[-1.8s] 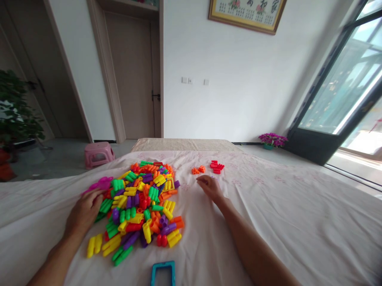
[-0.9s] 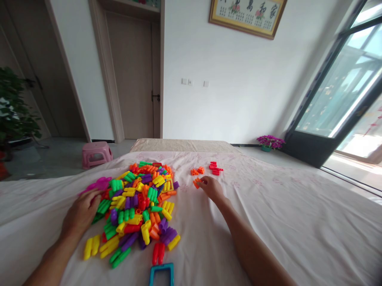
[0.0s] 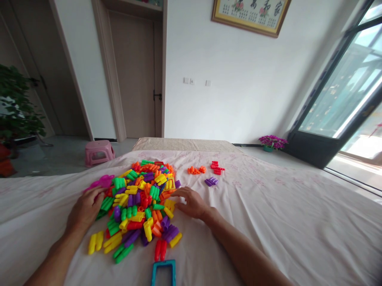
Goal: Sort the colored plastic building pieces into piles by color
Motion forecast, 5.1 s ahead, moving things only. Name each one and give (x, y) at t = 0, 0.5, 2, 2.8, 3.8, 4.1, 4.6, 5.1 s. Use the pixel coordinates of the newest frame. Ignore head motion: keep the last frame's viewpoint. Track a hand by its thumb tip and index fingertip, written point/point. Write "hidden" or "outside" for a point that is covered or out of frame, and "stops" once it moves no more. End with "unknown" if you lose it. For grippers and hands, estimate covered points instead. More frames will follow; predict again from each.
yellow multi-tube building piece: (170, 204) (180, 204) (240, 182) stops
small yellow building piece: (168, 213) (168, 213) (168, 213) (167, 210) hidden hidden (239, 181) (239, 181)
right hand: (178, 205)/(170, 198) (179, 212)/(175, 199) (171, 225)/(168, 208) (169, 217)/(166, 211) (237, 184)/(237, 179) (238, 184)/(237, 178) (189, 204)/(188, 199) (176, 248)/(171, 229)

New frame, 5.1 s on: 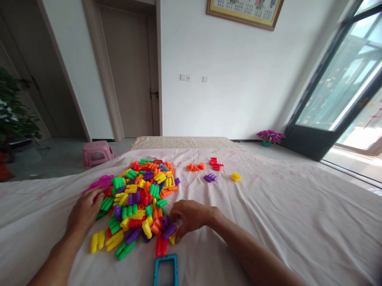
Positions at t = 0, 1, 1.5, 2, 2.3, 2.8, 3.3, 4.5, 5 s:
yellow double-tube building piece: (174, 237) (223, 168) (230, 174) (236, 174) (236, 174) (236, 174) (236, 174) hidden hidden
green plastic building piece: (162, 203) (162, 203) (162, 203) (162, 203) (162, 203) (164, 205) (203, 171) (223, 179) (224, 181)
right hand: (177, 243)/(171, 225) (225, 170)/(224, 171) (230, 178)/(226, 175) (216, 177)/(211, 174) (186, 193)/(183, 190) (165, 213)/(161, 203) (204, 175)/(201, 171) (227, 176)/(225, 174) (223, 181)/(221, 178)

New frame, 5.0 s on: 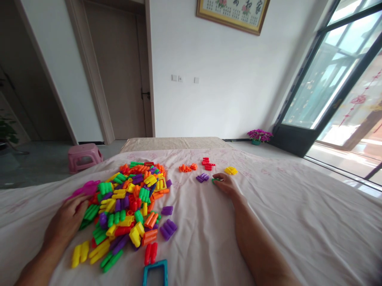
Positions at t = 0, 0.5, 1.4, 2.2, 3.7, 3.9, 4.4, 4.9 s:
purple double-tube building piece: (167, 211) (167, 211) (170, 204) (196, 181) hidden hidden hidden hidden
purple triple-tube building piece: (168, 230) (168, 230) (168, 230) (168, 230) (196, 180) (193, 180) stops
right hand: (215, 181)/(213, 177) (201, 180)/(199, 173) (171, 209)/(167, 202) (198, 176)/(197, 173) (196, 181)/(195, 174) (196, 183)/(194, 177) (180, 193)/(176, 190) (155, 229)/(149, 216)

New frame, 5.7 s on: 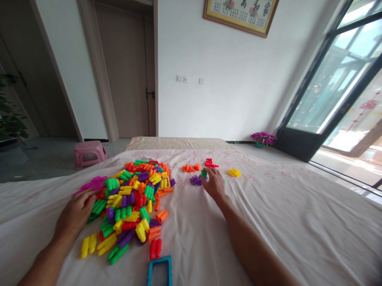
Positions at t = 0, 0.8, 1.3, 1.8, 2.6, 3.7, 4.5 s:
small green building piece: (204, 173) (213, 177) (218, 179) stops
orange multi-tube building piece: (162, 215) (162, 215) (162, 215) (165, 212) (197, 167) (197, 171) (197, 171)
right hand: (203, 178)/(203, 170) (213, 175)/(210, 169) (166, 216)/(160, 208) (163, 217)/(162, 209) (197, 170)/(199, 166) (185, 200)/(180, 200) (188, 199)/(182, 199)

